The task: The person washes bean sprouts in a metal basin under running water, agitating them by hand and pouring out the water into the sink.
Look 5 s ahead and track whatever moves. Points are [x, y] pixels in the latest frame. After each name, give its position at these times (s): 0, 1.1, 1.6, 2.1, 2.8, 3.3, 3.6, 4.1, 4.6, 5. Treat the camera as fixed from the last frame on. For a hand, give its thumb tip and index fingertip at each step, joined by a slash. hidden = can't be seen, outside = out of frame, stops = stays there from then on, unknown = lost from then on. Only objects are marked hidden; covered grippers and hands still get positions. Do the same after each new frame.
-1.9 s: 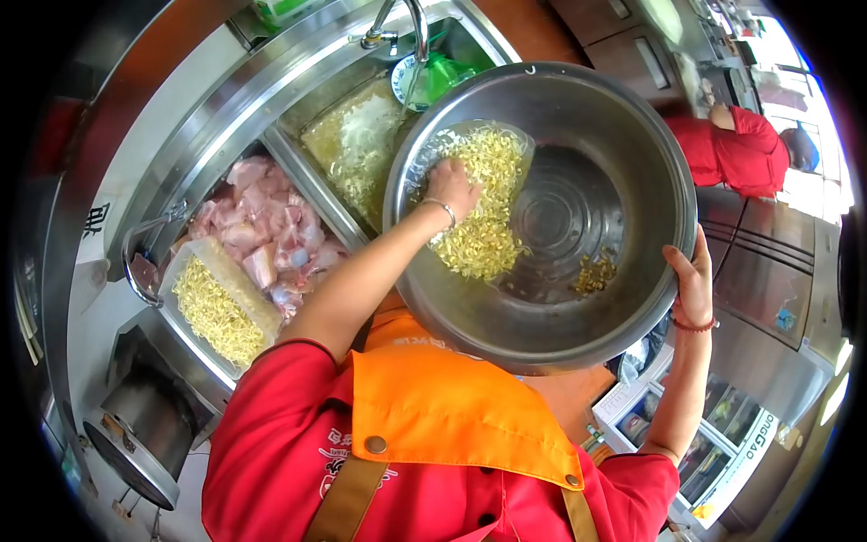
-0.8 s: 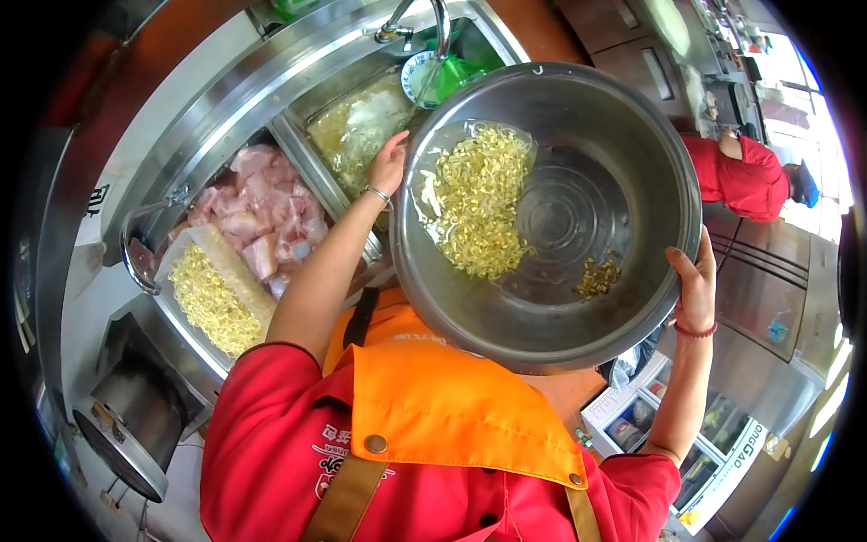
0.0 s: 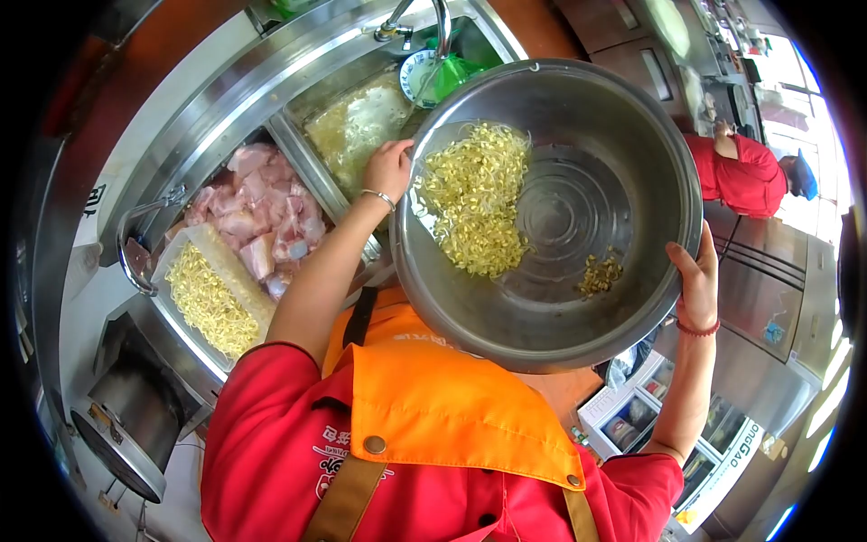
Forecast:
left hand: [403, 154]/[411, 145] [464, 164]/[452, 143] [498, 195]/[480, 168] [430, 162]/[436, 147] [426, 165]/[436, 140] [467, 182]/[473, 170] [435, 158]/[435, 141] [409, 167]/[416, 148] [412, 162]/[419, 139] [419, 164]/[434, 149]

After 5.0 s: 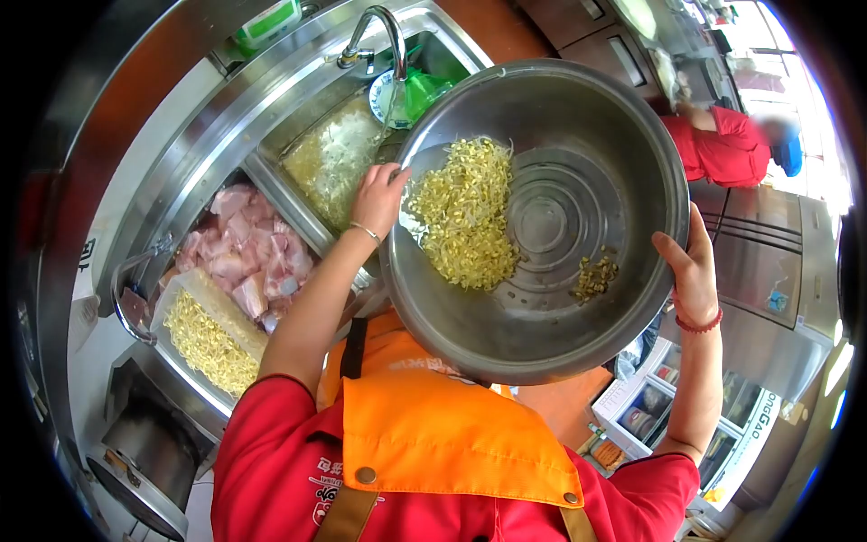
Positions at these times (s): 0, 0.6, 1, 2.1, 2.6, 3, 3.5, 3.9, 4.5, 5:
left hand: [396, 189]/[408, 172] [436, 195]/[438, 183] [389, 184]/[390, 168] [402, 190]/[410, 183] [415, 198]/[422, 176] [444, 208]/[447, 184] [412, 201]/[416, 188] [428, 194]/[436, 186] [411, 207]/[420, 199] [404, 194]/[410, 177]

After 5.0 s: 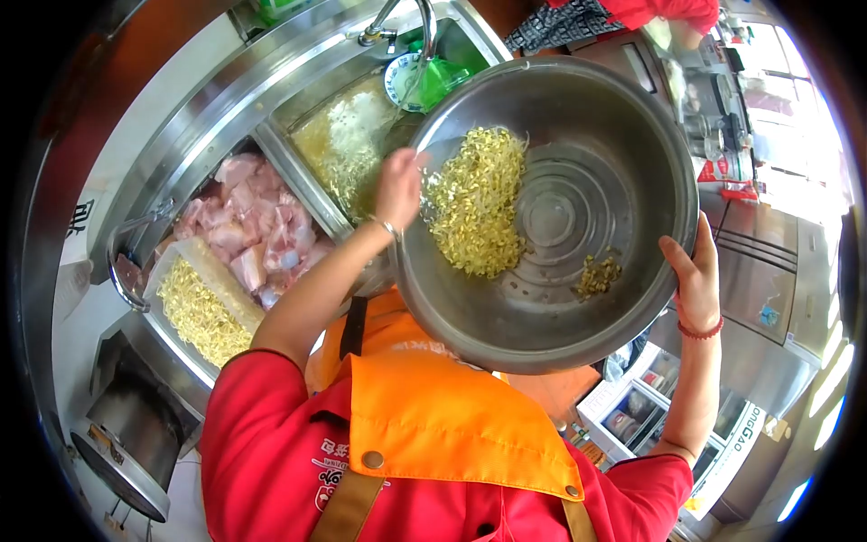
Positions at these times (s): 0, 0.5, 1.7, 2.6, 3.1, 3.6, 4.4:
left hand: [418, 174]/[425, 158] [400, 161]/[404, 153] [398, 169]/[403, 157] [435, 178]/[440, 172] [434, 182]/[449, 167] [398, 150]/[407, 148] [388, 151]/[396, 150]
right hand: [667, 239]/[675, 205] [664, 235]/[673, 201] [662, 235]/[670, 199] [661, 233]/[666, 198] [661, 232]/[666, 197] [652, 230]/[659, 194] [648, 236]/[657, 196]

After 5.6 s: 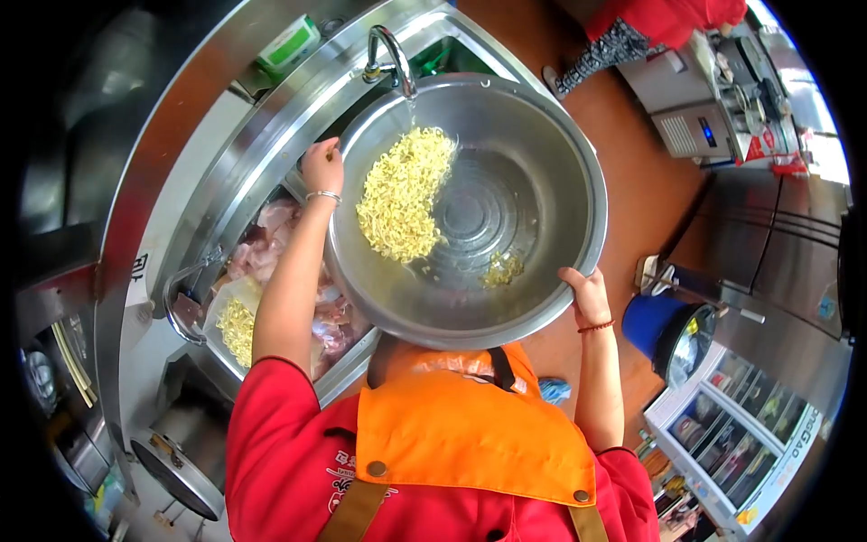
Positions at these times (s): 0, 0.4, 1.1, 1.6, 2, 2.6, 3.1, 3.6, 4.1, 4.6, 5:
bunch of yellow bean sprouts: [402, 194] [408, 187] [419, 197] [418, 202] [431, 223] [439, 211] [444, 214] [442, 207] [446, 210] [461, 213] [460, 213]
left hand: [336, 148]/[335, 138] [431, 180]/[423, 147] [479, 290]/[486, 245] [492, 295]/[493, 256] [467, 167]/[464, 149] [487, 208]/[482, 179] [402, 197]/[390, 172] [509, 291]/[508, 250] [476, 293]/[488, 250] [460, 204]/[473, 173] [471, 238]/[488, 214]
right hand: [563, 269]/[564, 251] [552, 280]/[551, 270] [554, 279]/[553, 268] [553, 278]/[554, 265] [555, 279]/[555, 266] [555, 279]/[554, 266] [554, 279]/[555, 268] [555, 277]/[555, 263] [556, 282]/[556, 268] [550, 280]/[553, 262] [546, 276]/[551, 256]

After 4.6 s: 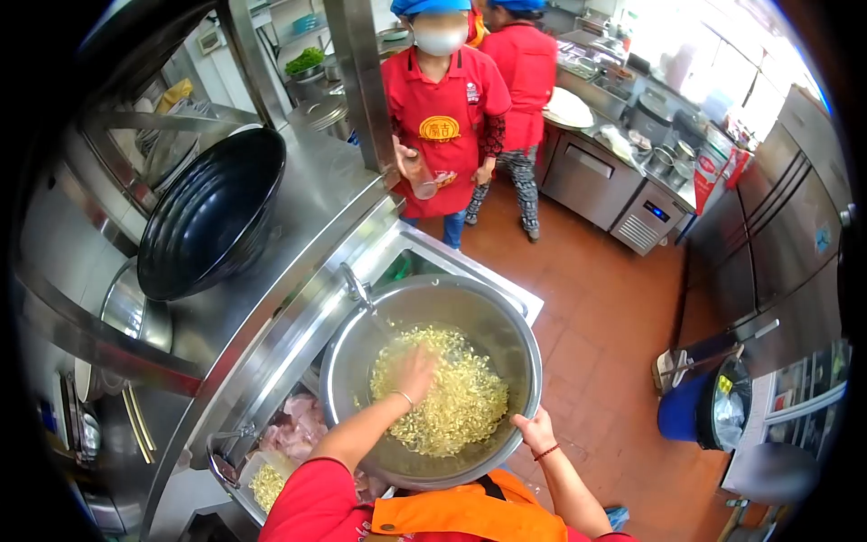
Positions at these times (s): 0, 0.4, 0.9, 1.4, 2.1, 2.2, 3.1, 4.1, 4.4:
bunch of yellow bean sprouts: [439, 390] [437, 390] [436, 386] [432, 383] [421, 377] [417, 374] [418, 380] [410, 368] [411, 373]
left hand: [437, 384]/[441, 357] [451, 407]/[461, 386] [464, 421]/[466, 391] [429, 383]/[420, 356] [485, 402]/[492, 378] [497, 411]/[506, 390] [447, 365]/[441, 341] [475, 438]/[489, 423] [433, 385]/[437, 362]

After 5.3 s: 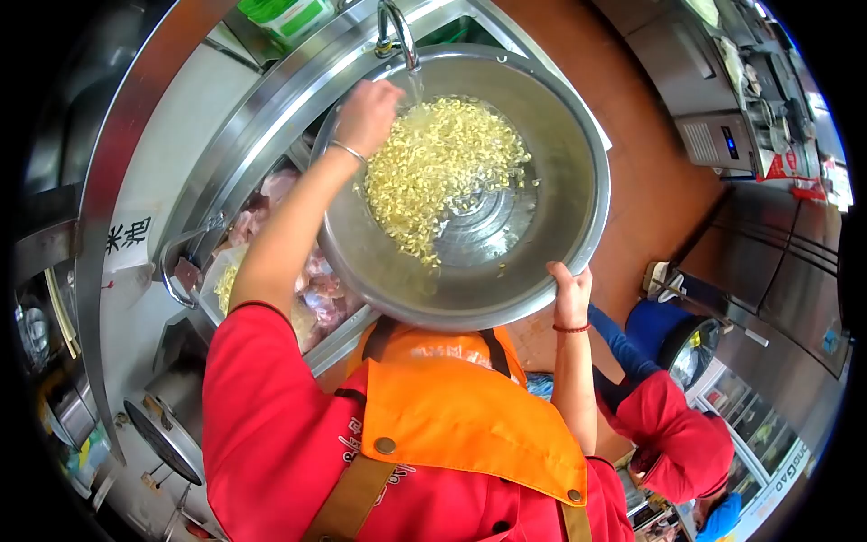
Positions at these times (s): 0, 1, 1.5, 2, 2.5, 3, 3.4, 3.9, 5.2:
large stainless steel basin: [461, 187] [457, 185] [478, 195] [558, 242] [569, 255] [572, 252] [574, 252] [576, 253] [582, 260]
bunch of yellow bean sprouts: [433, 167] [431, 167] [437, 175] [508, 221] [521, 229] [524, 226] [524, 228] [526, 228] [535, 215]
left hand: [390, 105]/[400, 96] [388, 132]/[390, 119] [348, 108]/[358, 113] [409, 146]/[427, 145] [425, 150]/[444, 149] [433, 150]/[447, 151] [435, 158]/[443, 154] [436, 164]/[443, 155] [505, 238]/[522, 229]
right hand: [552, 263]/[556, 249] [551, 260]/[557, 241] [587, 260]/[600, 233] [684, 317]/[703, 294] [687, 341]/[708, 319] [684, 339]/[710, 311] [687, 336]/[713, 309] [688, 332]/[713, 304] [689, 329]/[716, 302]

